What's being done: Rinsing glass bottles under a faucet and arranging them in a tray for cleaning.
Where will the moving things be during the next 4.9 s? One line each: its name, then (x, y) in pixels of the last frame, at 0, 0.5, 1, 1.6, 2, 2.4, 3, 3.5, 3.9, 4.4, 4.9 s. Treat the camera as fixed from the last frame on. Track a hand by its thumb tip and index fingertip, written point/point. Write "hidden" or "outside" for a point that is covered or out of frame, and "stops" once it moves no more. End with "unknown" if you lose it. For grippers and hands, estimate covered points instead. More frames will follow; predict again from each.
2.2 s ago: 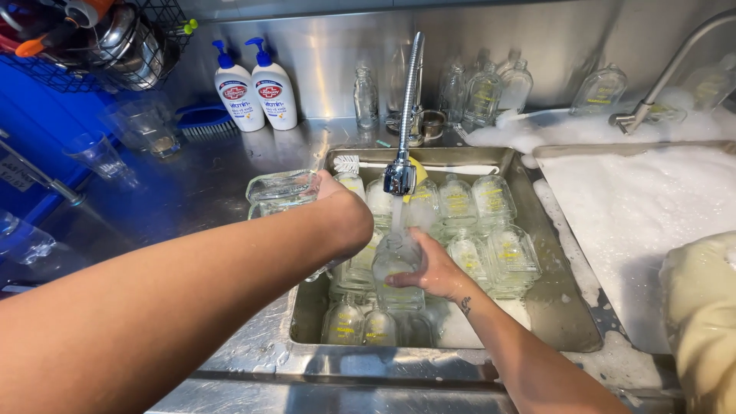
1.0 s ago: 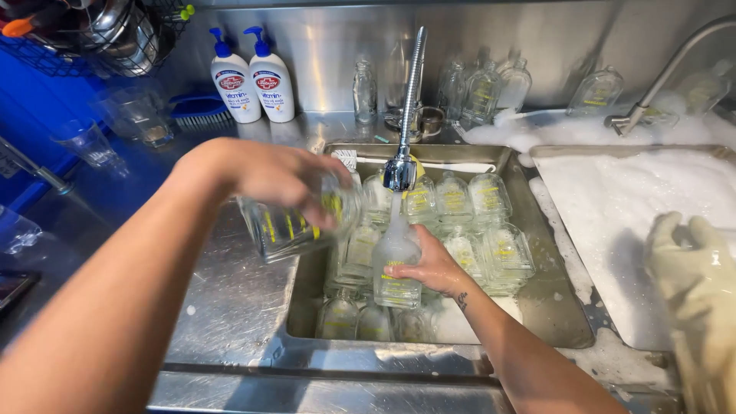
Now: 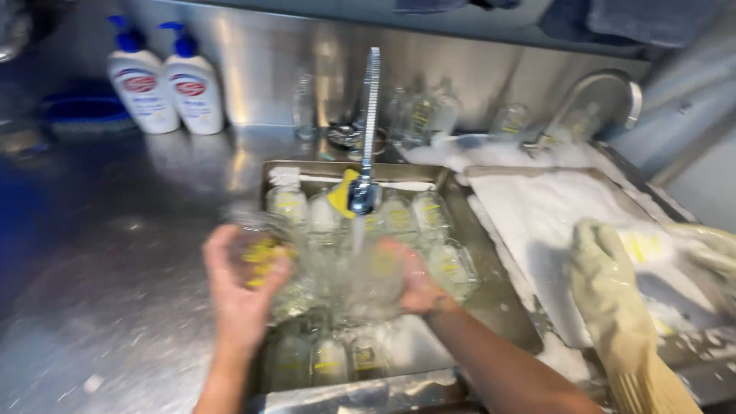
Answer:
clear glass bottle with yellow print: (260, 258) (348, 299) (350, 301) (360, 303) (359, 303) (357, 299) (357, 298) (354, 300) stops
clear glass bottle with yellow print: (377, 274) (495, 237) (514, 245) (504, 210) (492, 203) (479, 178) (495, 165) (471, 163) (485, 182) (503, 204) (521, 205)
clear glass bottle with yellow print: (359, 287) (469, 263) (485, 267) (477, 234) (466, 228) (448, 211) (460, 193) (445, 184) (455, 206) (470, 224) (485, 228)
left hand: (286, 264)/(240, 231) (366, 319)/(350, 265) (370, 322)/(355, 270) (377, 333)/(363, 273) (376, 332)/(362, 274) (376, 327)/(359, 270) (375, 328)/(359, 272) (375, 327)/(356, 270) (373, 325)/(356, 268) (368, 319)/(352, 270) (369, 312)/(348, 268)
right hand: (379, 245)/(385, 257) (498, 228)/(449, 234) (522, 248)/(481, 242) (506, 210)/(475, 208) (501, 212)/(463, 211) (478, 194)/(429, 194) (490, 186)/(442, 178) (486, 166)/(447, 162) (496, 180)/(455, 177) (534, 232)/(474, 228) (526, 199)/(479, 196)

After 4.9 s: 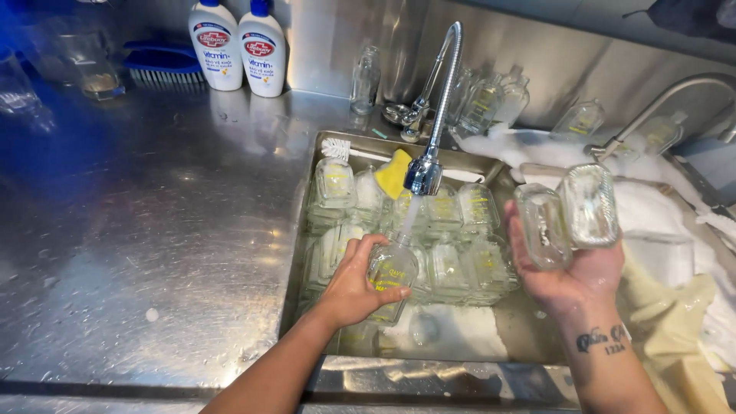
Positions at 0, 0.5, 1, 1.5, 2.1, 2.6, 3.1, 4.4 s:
clear glass bottle with yellow print: (391, 277) (391, 277) (390, 276) (391, 275) (390, 274) (388, 270) (391, 275) (355, 243)
clear glass bottle with yellow print: (590, 207) (603, 209) (586, 208) (580, 211) (578, 212) (538, 214) (524, 214) (467, 228)
clear glass bottle with yellow print: (544, 227) (553, 223) (541, 222) (536, 223) (536, 222) (506, 224) (494, 224) (452, 228)
left hand: (409, 292)/(391, 246) (408, 292)/(392, 246) (408, 292)/(391, 246) (409, 292)/(392, 246) (407, 291)/(391, 247) (408, 295)/(389, 245) (409, 298)/(392, 249) (341, 281)/(385, 270)
right hand: (599, 202)/(542, 192) (608, 209)/(555, 201) (613, 231)/(537, 205) (589, 219)/(536, 204) (587, 222)/(535, 206) (559, 232)/(519, 221) (552, 224)/(519, 220) (484, 213)/(496, 214)

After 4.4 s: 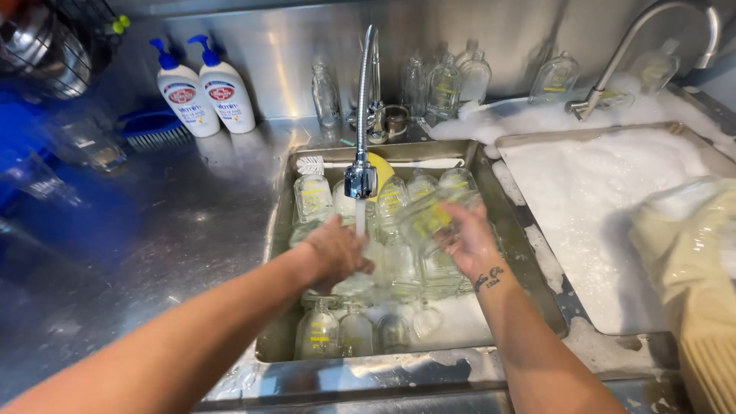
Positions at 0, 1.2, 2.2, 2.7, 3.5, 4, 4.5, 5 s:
clear glass bottle with yellow print: (328, 253) (311, 218) (266, 250) (261, 204) (248, 178) (276, 252) (269, 272) (261, 278)
clear glass bottle with yellow print: (435, 219) (305, 193) (247, 222) (244, 223) (231, 196) (289, 238) (283, 258) (276, 264)
clear glass bottle with yellow print: (420, 221) (363, 275) (359, 280) (360, 283) (365, 291) (367, 279) stops
left hand: (317, 291)/(363, 273) (285, 231)/(348, 221) (271, 281)/(314, 271) (288, 236)/(295, 233) (275, 224)/(284, 208) (249, 256)/(303, 231) (257, 293)/(310, 255) (245, 304)/(301, 263)
right hand: (444, 201)/(464, 198) (359, 307)/(361, 245) (362, 301)/(362, 247) (369, 306)/(367, 257) (363, 311)/(363, 247) (358, 289)/(376, 240) (356, 290)/(373, 243) (355, 287)/(372, 236)

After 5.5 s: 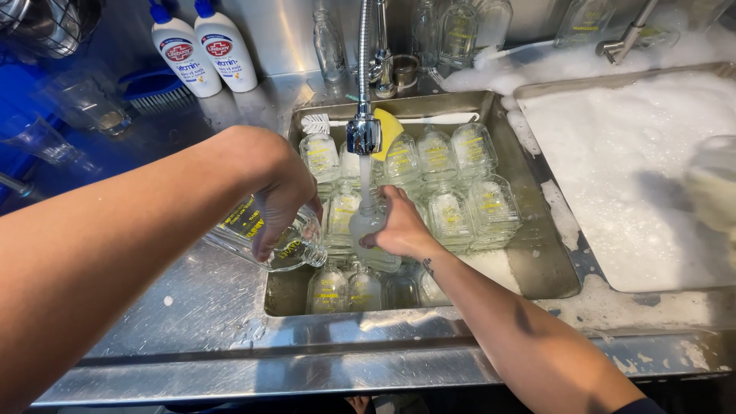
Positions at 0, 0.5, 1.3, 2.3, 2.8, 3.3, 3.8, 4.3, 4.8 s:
clear glass bottle with yellow print: (267, 235) (262, 235) (201, 300) (373, 206) (358, 222) stops
clear glass bottle with yellow print: (284, 221) (279, 221) (250, 284) (487, 148) (484, 88) (498, 70) (474, 88) (490, 55) (496, 109)
clear glass bottle with yellow print: (374, 235) (374, 232) (328, 166) (456, 159) (446, 101) (464, 92) (456, 124) (466, 91) (473, 145)
left hand: (253, 259)/(309, 220) (252, 266)/(309, 220) (185, 320)/(198, 241) (342, 163)/(372, 184) (376, 234)/(352, 191) (375, 237)/(356, 191) (372, 238)/(356, 193) stops
right hand: (363, 248)/(379, 196) (365, 247)/(378, 197) (354, 144)/(344, 142) (505, 110)/(483, 118) (502, 79)/(472, 88) (514, 83)/(470, 96) (499, 100)/(460, 126) (500, 70)/(465, 86) (495, 106)/(466, 124)

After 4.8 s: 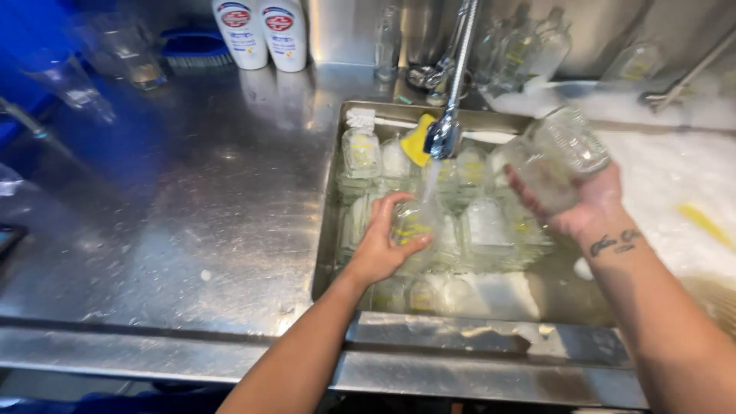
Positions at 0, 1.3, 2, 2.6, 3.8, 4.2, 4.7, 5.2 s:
clear glass bottle with yellow print: (413, 229) (411, 237) (395, 258) (343, 233) (353, 216) (330, 195) (225, 184) (205, 149)
clear glass bottle with yellow print: (570, 145) (581, 131) (563, 179) (355, 217) (349, 183) (339, 176) (207, 168) (175, 127)
clear glass bottle with yellow print: (538, 175) (547, 156) (540, 192) (473, 244) (431, 250) (431, 253) (428, 244) (437, 220)
left hand: (434, 243)/(415, 198) (439, 244)/(419, 201) (459, 265)/(434, 245) (371, 253)/(368, 236) (402, 199)/(408, 182) (337, 215)/(394, 195) (252, 184)/(189, 145) (450, 353)/(472, 335)
right hand: (572, 142)/(533, 153) (603, 139)/(554, 150) (586, 150)/(545, 161) (455, 267)/(466, 197) (423, 267)/(430, 214) (428, 271)/(431, 218) (421, 262)/(434, 200) (431, 236)/(429, 184)

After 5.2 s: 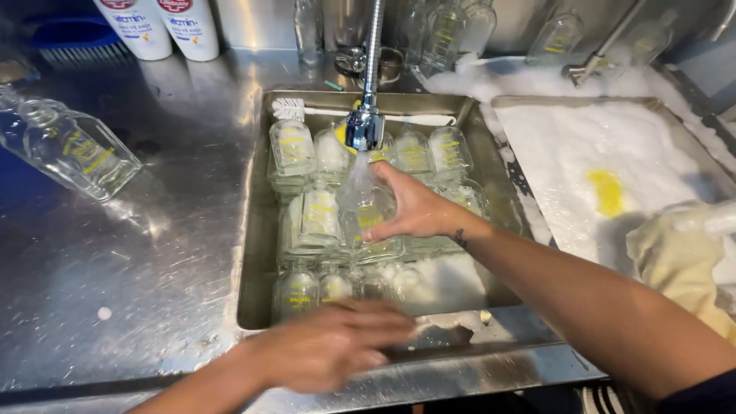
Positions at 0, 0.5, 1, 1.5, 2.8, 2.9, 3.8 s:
clear glass bottle with yellow print: (369, 216) (376, 214) (369, 214) (380, 249) (308, 220) (306, 217) (351, 216)
left hand: (385, 366)/(411, 338) (565, 330)/(577, 313) (440, 283)/(433, 279) (341, 199)/(354, 198) (323, 201)/(274, 200) (322, 196)/(272, 197) (381, 238)/(336, 174)
right hand: (363, 235)/(358, 177) (372, 233)/(365, 169) (360, 231)/(361, 172) (380, 270)/(370, 216) (303, 99)/(304, 124) (288, 89)/(295, 118) (447, 209)/(453, 179)

